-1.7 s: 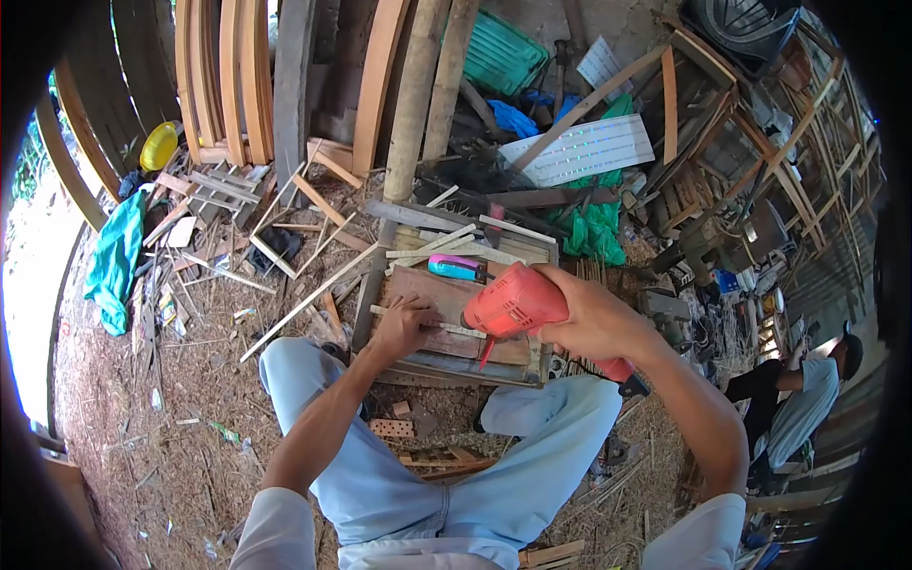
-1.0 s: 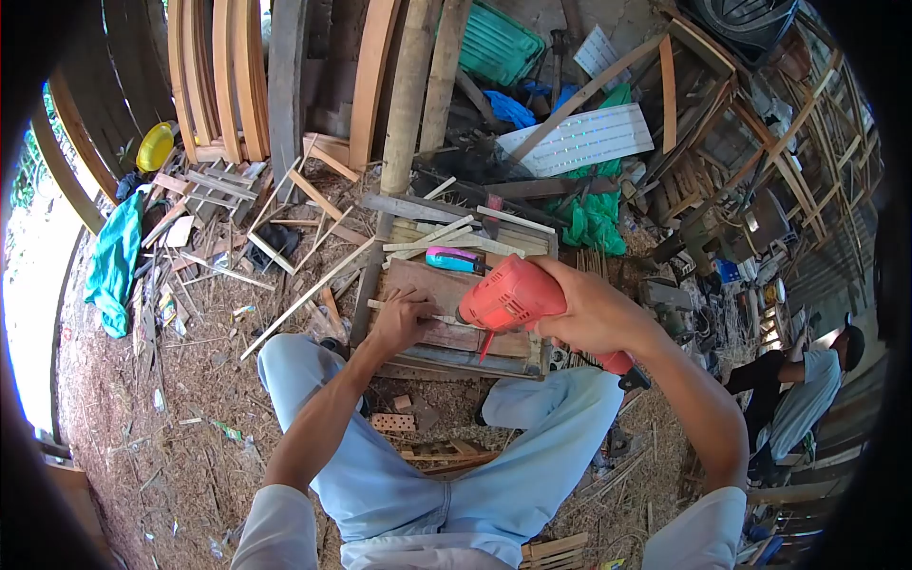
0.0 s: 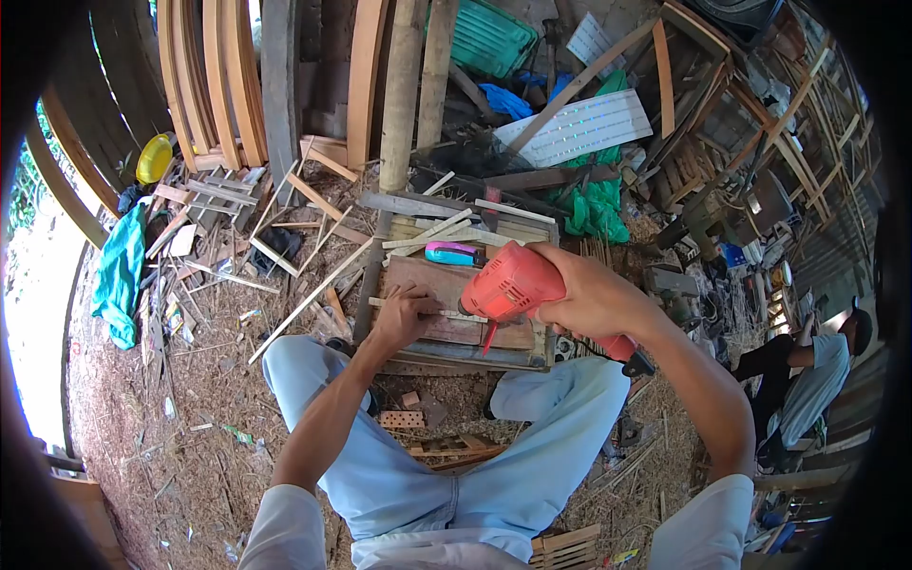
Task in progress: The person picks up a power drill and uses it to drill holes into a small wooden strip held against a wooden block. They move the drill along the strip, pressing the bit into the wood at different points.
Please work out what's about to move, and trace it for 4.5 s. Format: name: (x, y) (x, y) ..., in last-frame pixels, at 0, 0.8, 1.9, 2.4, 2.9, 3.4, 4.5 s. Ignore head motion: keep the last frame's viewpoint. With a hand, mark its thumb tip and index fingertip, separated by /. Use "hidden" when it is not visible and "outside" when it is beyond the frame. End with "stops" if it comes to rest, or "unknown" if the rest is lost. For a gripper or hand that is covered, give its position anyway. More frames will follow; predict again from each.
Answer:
red power drill: (520, 284) (510, 284) stops
right hand: (543, 311)/(526, 246) (528, 309)/(515, 250) (523, 314)/(507, 253) (524, 311)/(507, 255) (523, 312)/(509, 250) stops

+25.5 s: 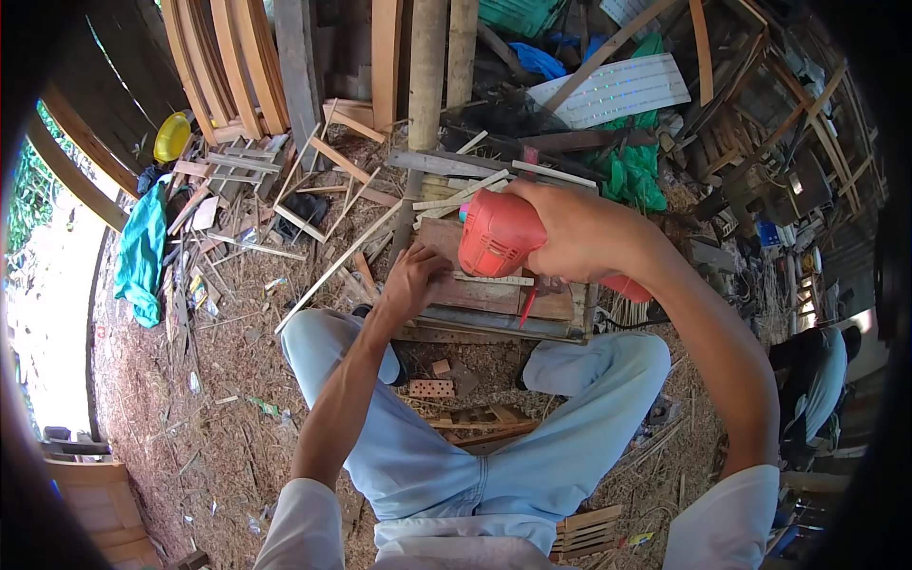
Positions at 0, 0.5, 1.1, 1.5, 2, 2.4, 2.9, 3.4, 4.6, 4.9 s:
red power drill: (510, 235) (510, 236) (529, 230) (533, 234) (528, 234) (521, 240) (515, 239) (515, 237) (508, 237) (521, 230)
left hand: (436, 279)/(446, 265) (447, 277)/(448, 264) (445, 276)/(445, 266) (451, 281)/(449, 265) stops
right hand: (543, 253)/(515, 199) (542, 254)/(516, 203) (561, 258)/(531, 195) (562, 263)/(535, 196) (556, 259)/(529, 198) (547, 266)/(528, 203) (546, 264)/(521, 204) (540, 260)/(522, 205) (536, 256)/(514, 203) (550, 256)/(525, 196)

